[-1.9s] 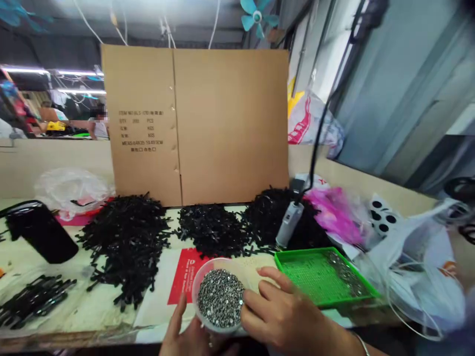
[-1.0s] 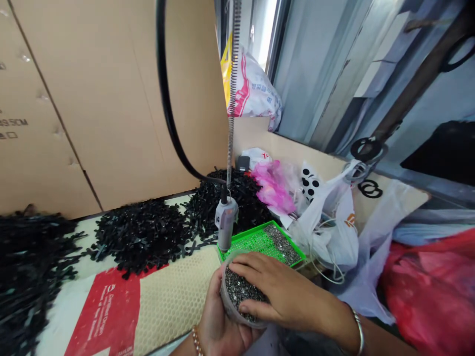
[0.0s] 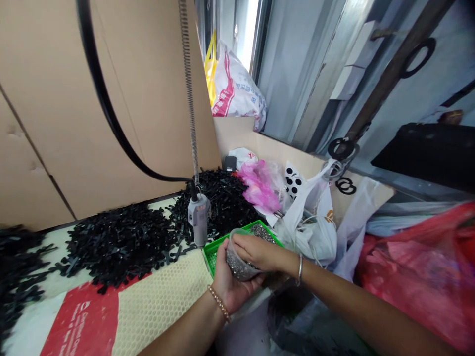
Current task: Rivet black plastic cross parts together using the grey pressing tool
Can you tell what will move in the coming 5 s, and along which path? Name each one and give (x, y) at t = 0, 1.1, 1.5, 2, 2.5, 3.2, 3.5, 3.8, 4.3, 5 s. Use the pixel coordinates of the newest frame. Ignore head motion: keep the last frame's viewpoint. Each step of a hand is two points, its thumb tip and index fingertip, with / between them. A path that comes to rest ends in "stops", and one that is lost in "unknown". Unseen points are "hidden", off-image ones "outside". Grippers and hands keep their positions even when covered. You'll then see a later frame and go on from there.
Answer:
clear plastic tub of metal rivets: (242, 256) (242, 251) (237, 247) (237, 248) (235, 247) (240, 249) (243, 249) (248, 249) stops
left hand: (231, 241)/(250, 245) (229, 235)/(243, 239) (223, 233)/(237, 235) (223, 234)/(237, 236) (220, 235)/(234, 237) (230, 235)/(243, 239) (233, 235)/(246, 239) (235, 235)/(248, 240) (234, 235)/(245, 240) (237, 237)/(250, 241)
right hand: (231, 246)/(235, 252) (257, 238)/(255, 237) (253, 265)/(247, 255) (249, 264)/(241, 246) (261, 273)/(249, 258) (244, 258)/(232, 244) (242, 260)/(234, 245) (244, 252)/(237, 245) (260, 239)/(254, 236) (247, 259)/(237, 248)

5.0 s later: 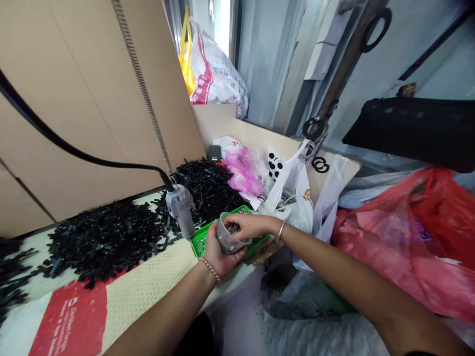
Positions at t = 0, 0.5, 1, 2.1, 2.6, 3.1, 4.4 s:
clear plastic tub of metal rivets: (232, 233) (230, 234) (217, 253) (93, 338) (110, 333) (126, 328) (150, 324)
left hand: (221, 221)/(233, 224) (215, 222)/(229, 223) (203, 238)/(220, 239) (83, 316)/(121, 297) unknown
right hand: (231, 241)/(221, 231) (234, 220)/(230, 220) (234, 238)/(221, 237) (236, 242)/(229, 232) (243, 251)/(233, 237) (249, 248)/(243, 241) (235, 249)/(226, 238)

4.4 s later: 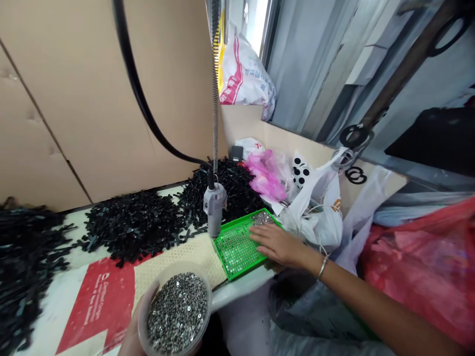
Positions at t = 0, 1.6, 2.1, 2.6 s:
clear plastic tub of metal rivets: (176, 311) hidden hidden (240, 232)

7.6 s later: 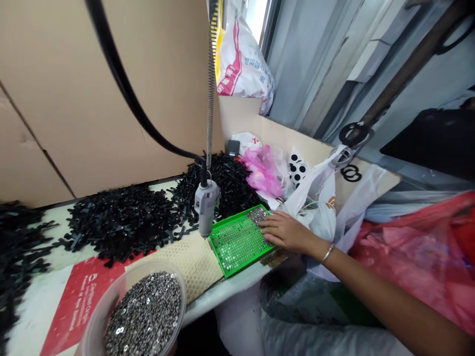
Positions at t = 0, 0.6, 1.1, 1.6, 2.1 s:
clear plastic tub of metal rivets: hidden hidden (154, 317) (218, 286) (244, 251)
right hand: (264, 237)/(259, 235) (266, 248)/(261, 249) (267, 248)/(269, 252) (225, 285)/(225, 276) (244, 264)/(234, 254)

